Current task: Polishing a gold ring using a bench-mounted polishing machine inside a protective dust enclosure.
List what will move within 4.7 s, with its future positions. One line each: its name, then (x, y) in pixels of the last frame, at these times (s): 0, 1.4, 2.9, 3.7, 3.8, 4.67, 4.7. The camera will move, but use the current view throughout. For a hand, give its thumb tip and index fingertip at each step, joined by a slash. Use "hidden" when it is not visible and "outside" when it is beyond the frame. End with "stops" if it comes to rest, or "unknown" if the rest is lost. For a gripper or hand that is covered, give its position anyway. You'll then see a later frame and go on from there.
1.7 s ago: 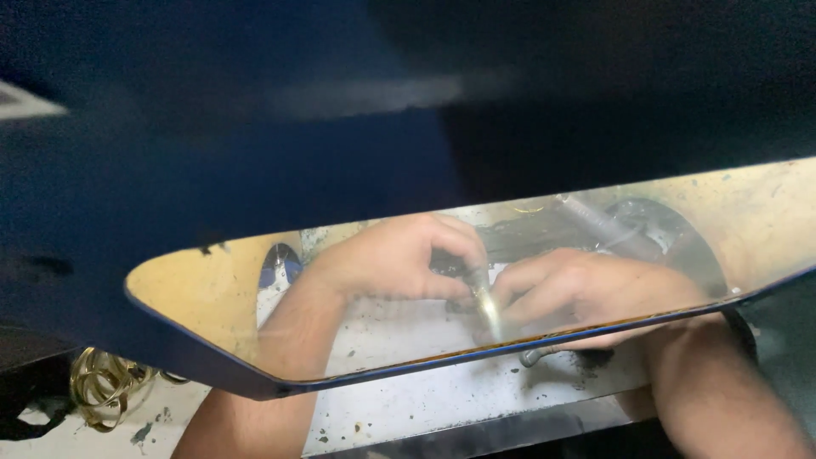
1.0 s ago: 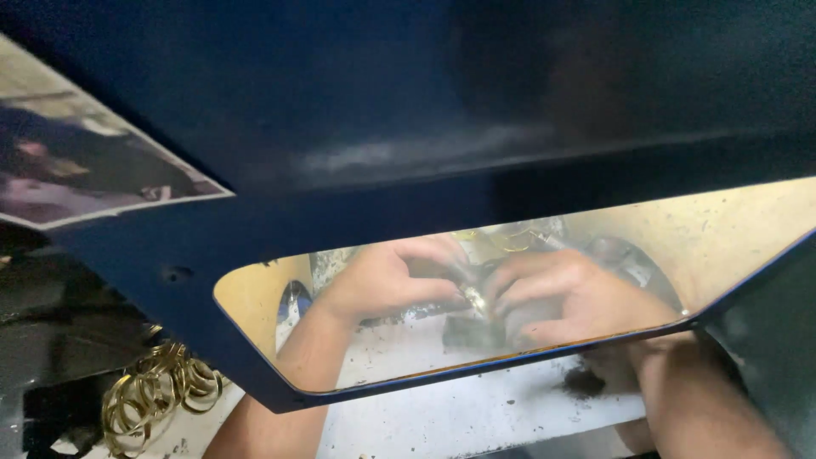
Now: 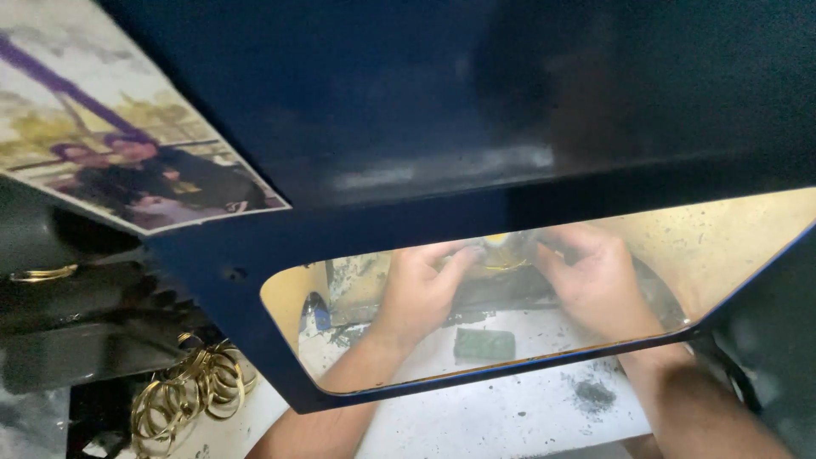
gold bangle ring: (502, 260) (488, 354) (495, 266) (502, 340) (501, 341) (491, 348) (491, 348)
left hand: (483, 254)/(486, 241) (485, 356)/(486, 348) (495, 254)/(473, 241) (492, 340)/(499, 295) (494, 342)/(501, 300) (491, 338)/(505, 287) (492, 338)/(507, 288)
right hand: (527, 248)/(525, 233) (529, 383)/(519, 379) (503, 276)/(505, 274) (533, 362)/(503, 385) (528, 368)/(502, 387) (533, 379)/(504, 393) (533, 380)/(507, 394)

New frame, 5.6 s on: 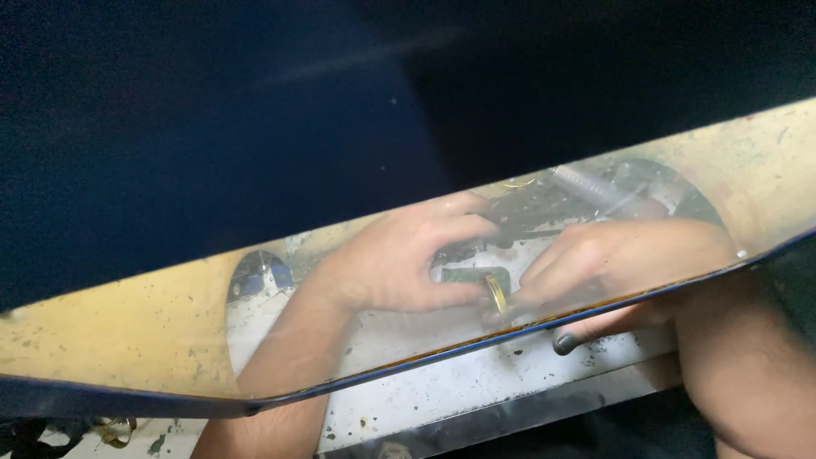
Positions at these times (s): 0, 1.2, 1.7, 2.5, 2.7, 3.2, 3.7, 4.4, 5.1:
gold bangle ring: (497, 298) (482, 183) (483, 187) (478, 175) (472, 176) (479, 309) (495, 245) (475, 186) (478, 296)
left hand: (489, 294)/(505, 243) (453, 169)/(453, 153) (451, 194)/(434, 151) (446, 163)/(453, 154) (437, 179)/(448, 172) (461, 305)/(465, 287) (469, 258)/(479, 228) (439, 181)/(431, 153) (475, 286)/(476, 282)
right hand: (554, 346)/(518, 352) (516, 174)/(513, 165) (507, 186)/(513, 173) (516, 165)/(519, 173) (503, 188)/(498, 178) (531, 322)/(523, 345) (521, 256)/(515, 253) (517, 174)/(510, 181) (522, 345)/(526, 337)

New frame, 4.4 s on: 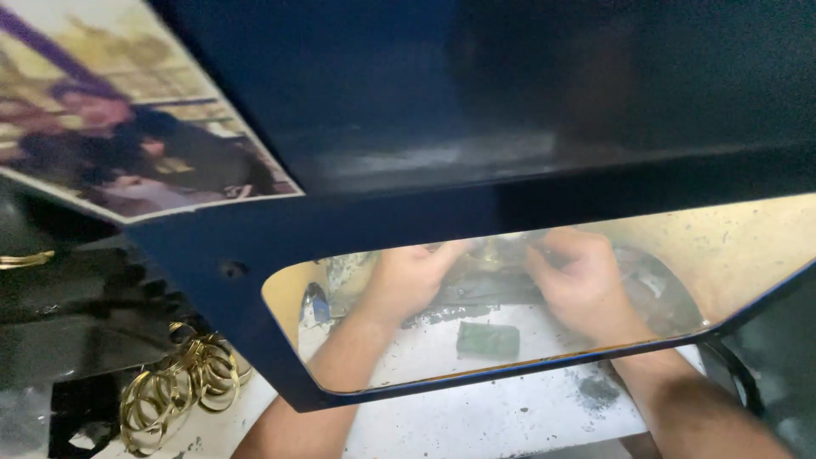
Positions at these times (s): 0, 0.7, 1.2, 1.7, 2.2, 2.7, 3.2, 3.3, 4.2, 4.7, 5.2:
gold bangle ring: (495, 255) (494, 345) (507, 352) (509, 355) (507, 355) (502, 363) (500, 358) (501, 358) (492, 330) (373, 422) hidden
left hand: (470, 246)/(464, 224) (493, 335)/(493, 333) (505, 344)/(529, 302) (512, 349)/(534, 304) (505, 360)/(532, 306) (497, 343)/(526, 286) (506, 363)/(544, 301) (507, 365)/(544, 305) (478, 327)/(488, 323) (386, 442)/(385, 421) (319, 431)/(316, 416)
right hand: (529, 250)/(523, 255) (532, 388)/(533, 388) (537, 388)/(543, 389) (539, 386)/(544, 391) (550, 391)/(533, 375) (559, 410)/(540, 380) (544, 387)/(515, 381) (546, 379)/(514, 377) (559, 379)/(511, 342) (537, 300)/(517, 263) (532, 297)/(503, 262)

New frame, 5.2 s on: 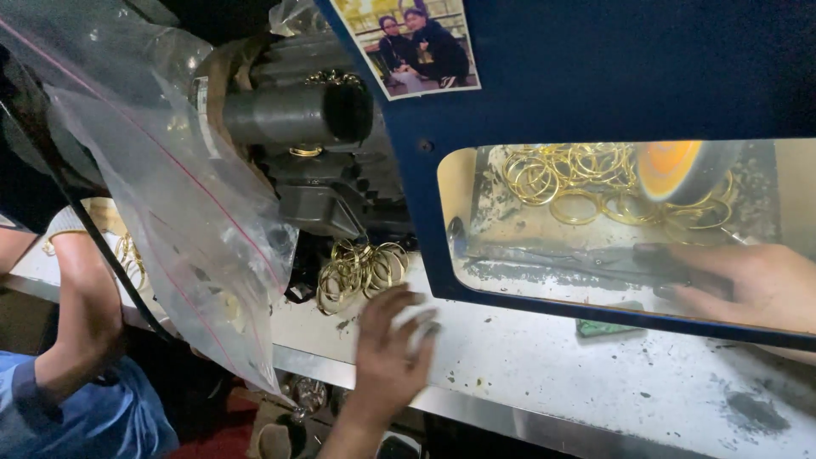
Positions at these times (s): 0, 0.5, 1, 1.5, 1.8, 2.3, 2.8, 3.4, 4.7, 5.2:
gold bangle ring: hidden hidden hidden hidden (580, 200) (602, 210) (659, 226) (652, 221) (656, 225) (654, 214)
green polishing compound block: (608, 326) (608, 326) (608, 326) (657, 223) (660, 219) (639, 284) (632, 293) stops
left hand: (436, 328)/(436, 314) (611, 226)/(611, 203) (594, 203)/(592, 201) (581, 165)/(586, 146) (579, 173)/(580, 156) (602, 183)/(613, 185) (633, 221)/(650, 207) (626, 203)/(643, 195) (632, 218)/(642, 206) (629, 206)/(639, 194)
right hand: (677, 290)/(649, 248) (661, 293)/(638, 253) (617, 310)/(608, 264) (628, 224)/(658, 228) (626, 210)/(639, 211) (630, 293)/(619, 252) (661, 234)/(677, 221) (676, 222)/(664, 198) (687, 235)/(681, 228) (694, 232)/(673, 216)

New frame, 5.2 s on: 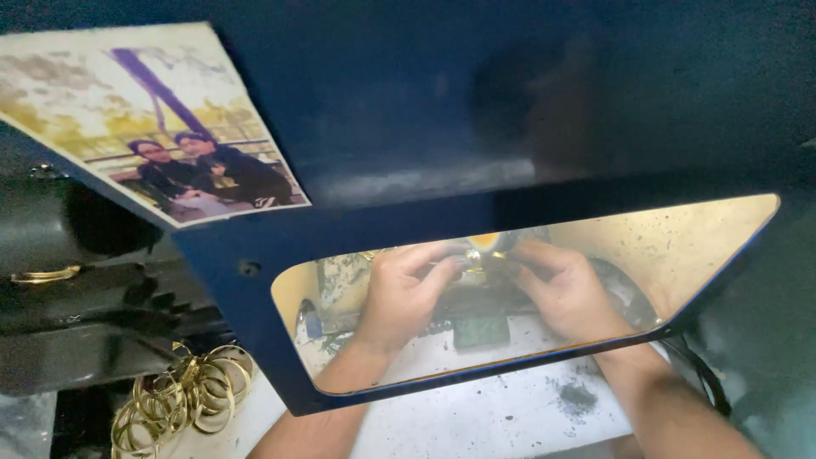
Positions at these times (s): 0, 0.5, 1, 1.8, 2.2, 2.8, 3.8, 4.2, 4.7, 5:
left hand: (463, 260)/(469, 249) (452, 250)/(453, 242) (458, 250)/(457, 239) (463, 264)/(463, 245) (461, 258)/(460, 243) (461, 266)/(461, 243) (460, 265)/(460, 238) (449, 258)/(454, 234) (466, 280)/(478, 269) (462, 263)/(461, 247)
right hand: (512, 269)/(494, 259) (506, 264)/(488, 253) (504, 262)/(487, 254) (506, 264)/(496, 253) (508, 261)/(494, 264) (501, 269)/(491, 276) (507, 258)/(503, 274) (507, 266)/(494, 270) (501, 277)/(491, 266) (514, 266)/(495, 257)

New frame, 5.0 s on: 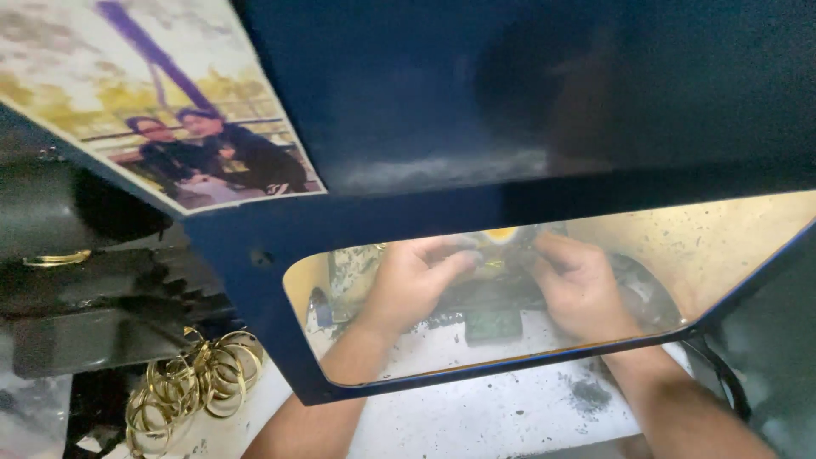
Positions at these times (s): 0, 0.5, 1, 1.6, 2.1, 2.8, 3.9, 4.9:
gold bangle ring: (500, 260) (488, 257) (480, 279) (504, 271) (505, 267) (494, 265) (487, 325) (495, 352)
left hand: (475, 256)/(475, 239) (458, 250)/(465, 236) (470, 269)/(474, 276) (490, 261)/(474, 294) (489, 273)/(491, 299) (485, 276)/(495, 299) (483, 315)/(491, 298) (487, 347)/(495, 328)
right hand: (529, 260)/(510, 250) (521, 258)/(506, 257) (498, 317)/(489, 310) (504, 302)/(496, 294) (504, 283)/(508, 282) (496, 266)/(499, 273) (504, 362)/(511, 365) (504, 383)/(515, 393)

